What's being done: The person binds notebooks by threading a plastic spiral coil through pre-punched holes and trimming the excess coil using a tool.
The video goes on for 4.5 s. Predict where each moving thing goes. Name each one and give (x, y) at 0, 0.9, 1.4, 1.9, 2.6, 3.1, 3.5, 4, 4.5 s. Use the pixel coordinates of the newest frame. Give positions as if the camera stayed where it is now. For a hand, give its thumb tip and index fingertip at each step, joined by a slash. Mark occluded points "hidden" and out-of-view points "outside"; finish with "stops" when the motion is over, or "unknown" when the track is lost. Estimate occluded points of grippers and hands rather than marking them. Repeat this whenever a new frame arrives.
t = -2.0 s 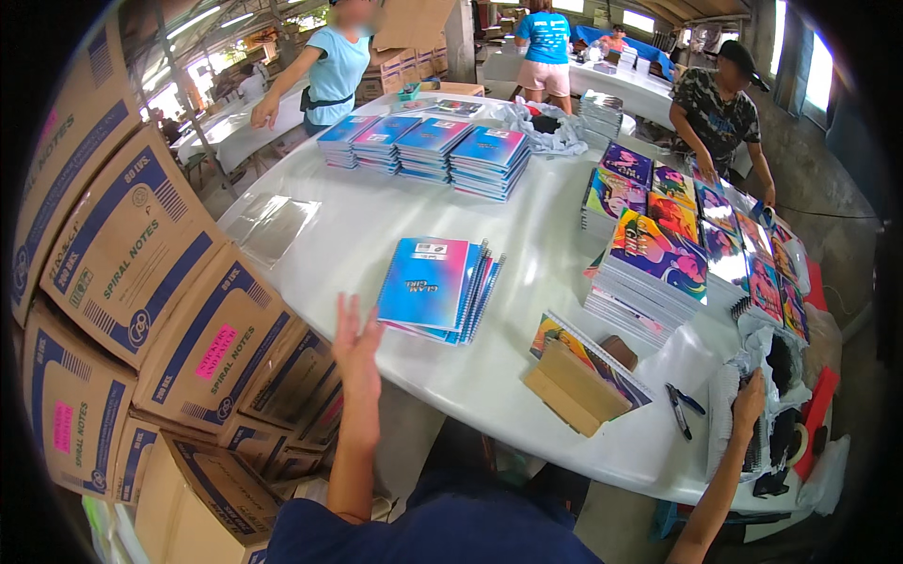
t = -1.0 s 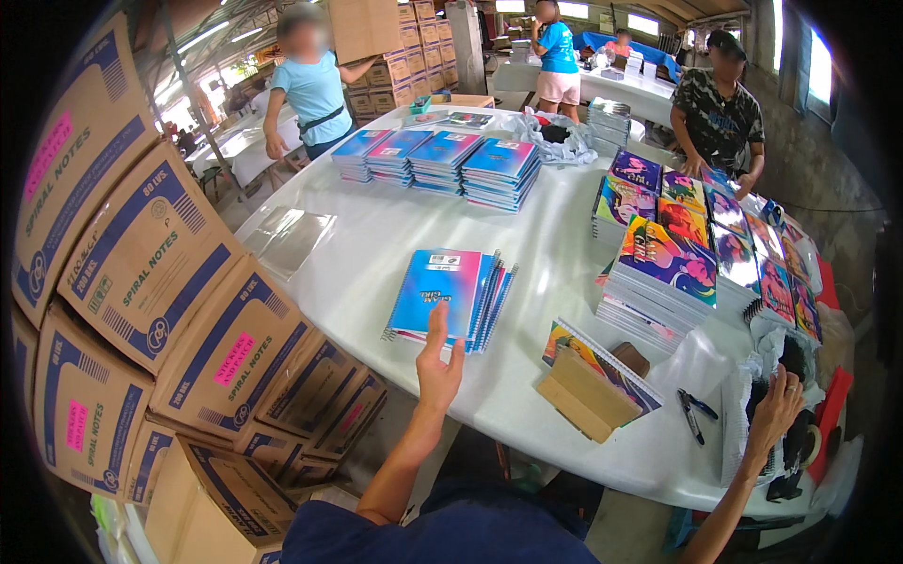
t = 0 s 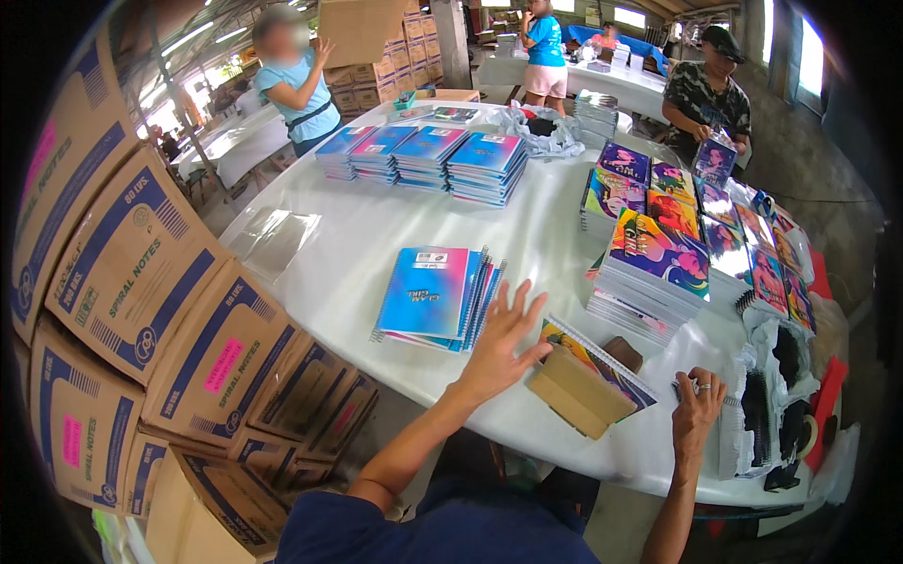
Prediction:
Glam Girl notebook: (598, 358) (568, 350) (575, 353) (567, 347) (561, 353) (569, 353) (572, 359) (578, 360) (565, 350)
black spiral coil: (703, 400) (689, 431) (691, 421) (685, 414) (675, 415) (678, 423) (676, 447) (666, 426) (667, 429)
brown rubber pad: (621, 354) (621, 354) (621, 354) (621, 354) (621, 354) (621, 354) (621, 354) (632, 357) (653, 387)
left hand: (549, 351)/(544, 296) (637, 402)/(664, 370) (642, 407)/(661, 377) (641, 409)/(660, 380) (634, 404)/(654, 376) (634, 399)/(660, 372) (629, 420)/(658, 392) (638, 424)/(679, 376) (631, 404)/(666, 343)
right hand: (687, 387)/(683, 375) (657, 405)/(662, 390) (659, 413)/(667, 401) (658, 415)/(665, 404) (653, 413)/(657, 399) (652, 411)/(661, 396) (648, 428)/(648, 420) (618, 381)/(623, 362) (673, 405)/(655, 392)

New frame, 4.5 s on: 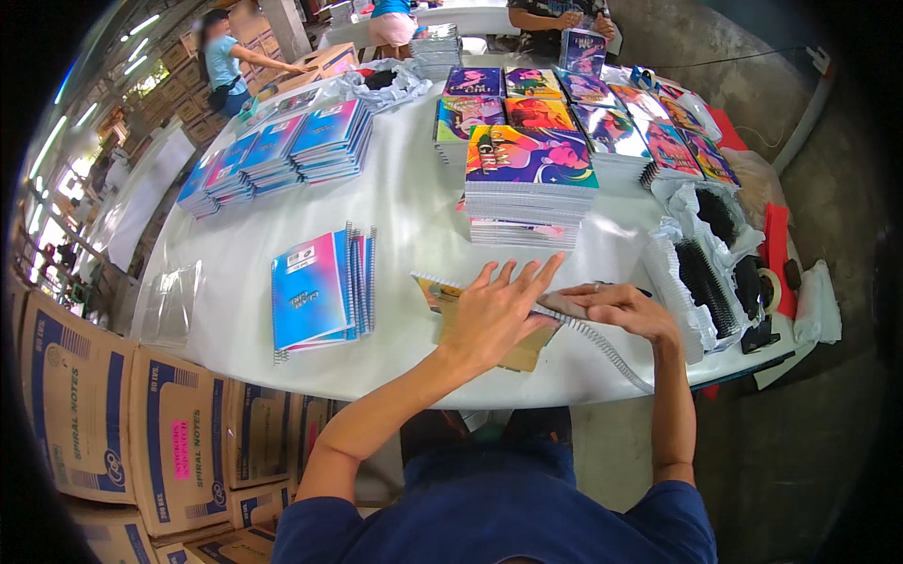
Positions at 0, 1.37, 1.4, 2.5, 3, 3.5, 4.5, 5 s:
Glam Girl notebook: (454, 299) (493, 302) (491, 303) (473, 297) (488, 301) (503, 304) (474, 291) (475, 283)
black spiral coil: (600, 340) (580, 318) (572, 325) (527, 303) (520, 305) (505, 293) (500, 340) (524, 294)
brown rubber pad: (562, 305) (541, 280) (532, 291) (486, 264) (477, 274) (459, 268) (538, 284) (538, 284)
blue-handled cutting pliers: (635, 292) (635, 292) (635, 292) (635, 292) (635, 292) (635, 292) (615, 294) (554, 368)
left hand: (549, 327)/(558, 253) (506, 314)/(511, 232) (503, 313)/(508, 230) (453, 292)/(402, 201) (462, 288)/(414, 228) (453, 283)/(413, 231) (503, 361)/(521, 308) (508, 336)/(513, 291)
right hand: (594, 314)/(572, 304) (553, 297)/(534, 289) (554, 298)/(531, 290) (499, 265)/(490, 265) (501, 280)/(488, 273) (482, 274)/(481, 267) (617, 315)/(625, 287) (546, 379)/(549, 344)

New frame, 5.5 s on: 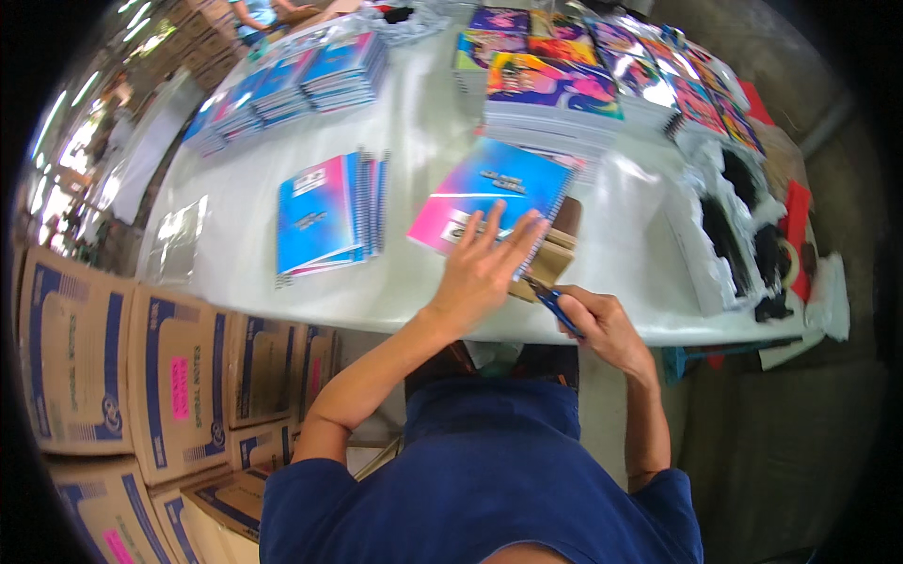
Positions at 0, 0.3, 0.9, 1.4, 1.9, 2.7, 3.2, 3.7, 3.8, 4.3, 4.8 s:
Glam Girl notebook: (494, 200) (431, 182) (321, 208) stops
Glam Girl notebook: (553, 85) (553, 85) (553, 85) (566, 85) (571, 119) (520, 227) (499, 219) stops
black spiral coil: (550, 223) (429, 152) (362, 197) stops
blue-handled cutting pliers: (553, 303) (629, 227) (643, 242) stops
left hand: (517, 262)/(539, 218) (417, 177)/(420, 122) (369, 245)/(353, 191) (441, 190)/(438, 136) (474, 109)/(466, 94) (472, 238)/(465, 195) (442, 233)/(442, 210) (187, 349)/(170, 355) (165, 441)/(158, 444) (179, 433)/(173, 434) (256, 242)/(218, 227)
right hand: (556, 311)/(549, 296) (627, 236)/(627, 217) (612, 92)/(632, 108) (607, 102)/(627, 111) (628, 160)/(661, 178) (577, 264)/(600, 219) (698, 216)/(702, 213) (755, 195)/(757, 174) (746, 195)/(747, 171) (720, 200)/(720, 183) (718, 164)/(719, 156)

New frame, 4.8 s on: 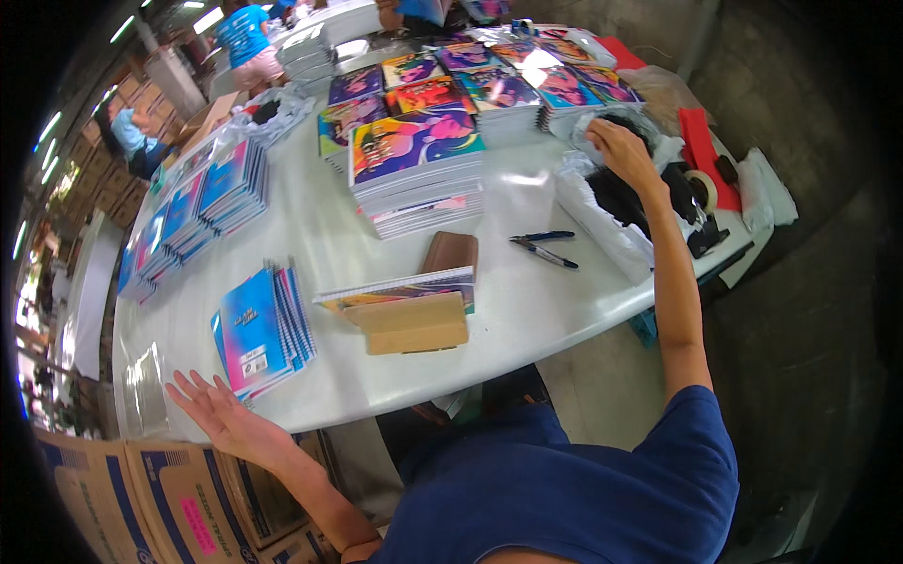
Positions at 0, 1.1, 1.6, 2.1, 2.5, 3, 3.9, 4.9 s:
Glam Girl notebook: (399, 292) (373, 297) (373, 301) (375, 302) (388, 299) (389, 300) (361, 303) (398, 293)
black spiral coil: hidden (537, 261) (521, 268) (545, 273) (500, 274) (516, 280) (494, 264) (502, 265)
left hand: (205, 390)/(172, 384) (457, 281)/(455, 235) (462, 287)/(458, 244) (469, 288)/(468, 243) (487, 299)/(484, 244) (493, 299)/(482, 242) (459, 290)/(426, 213) (437, 291)/(398, 209)
right hand: (591, 137)/(590, 129) (487, 264)/(477, 256) (486, 271)/(474, 268) (492, 279)/(486, 265) (487, 258)/(477, 243) (472, 273)/(456, 255) (487, 251)/(471, 249) (469, 242)/(457, 248)

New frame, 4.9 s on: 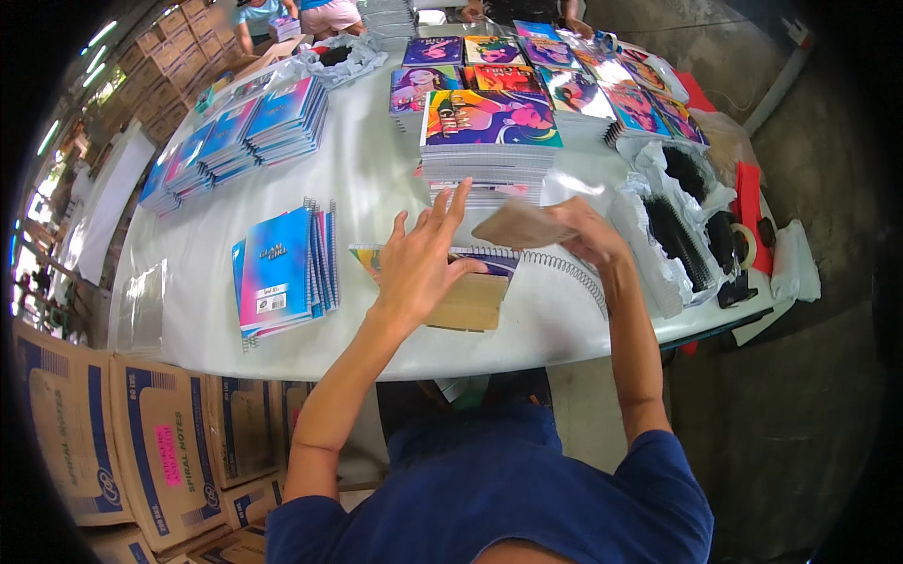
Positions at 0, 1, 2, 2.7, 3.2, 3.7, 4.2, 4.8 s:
Glam Girl notebook: (444, 262) (435, 260) (455, 259) (457, 261) (459, 254) (453, 250) (441, 240) (264, 182)
black spiral coil: (553, 261) (497, 256) (487, 254) (472, 254) (468, 241) (493, 273) (489, 248) (277, 163)
brown rubber pad: (519, 226) (446, 239) (458, 221) (434, 228) (482, 223) (494, 240) stops
blue-handled cutting pliers: (601, 256) (601, 256) (601, 256) (601, 256) (601, 256) (588, 250) (507, 327) (574, 242)
left hand: (483, 271)/(469, 179) (433, 267)/(412, 179) (411, 252)/(372, 207) (405, 251)/(350, 209) (387, 227)/(412, 213) (467, 317)/(467, 258) (462, 294)/(478, 248) (245, 215)/(233, 171)
right hand: (527, 230)/(511, 233) (464, 226)/(458, 234) (469, 222)/(457, 227) (440, 227)/(432, 228) (485, 242)/(477, 220) (577, 269)/(588, 243) (503, 336)/(501, 309) (571, 241)/(580, 216)

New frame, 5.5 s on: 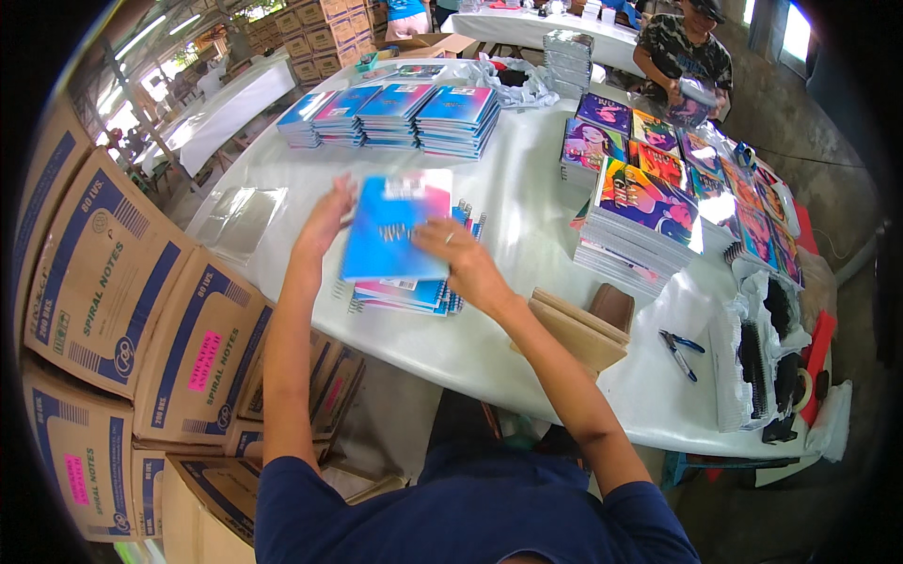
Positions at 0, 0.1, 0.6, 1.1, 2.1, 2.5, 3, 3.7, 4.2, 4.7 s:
Glam Girl notebook: (398, 227) (401, 251) (412, 247) stops
black spiral coil: (348, 228) (358, 251) (371, 242) stops
left hand: (345, 179)/(354, 175) (360, 213)/(359, 211) (377, 233)/(361, 212) (351, 201)/(326, 173) (395, 238)/(363, 199) (494, 196)/(471, 137) (280, 308)/(244, 296) (410, 253)/(386, 213) (578, 220)/(578, 190) (597, 213)/(587, 195)
right hand: (455, 263)/(422, 238) (455, 282)/(428, 256) (484, 253)/(498, 213) (679, 219)/(694, 238) (686, 221)/(699, 235) (636, 230)/(637, 190) (617, 232)/(601, 204) (619, 232)/(600, 203) (617, 230)/(599, 201) (619, 223)/(602, 195)

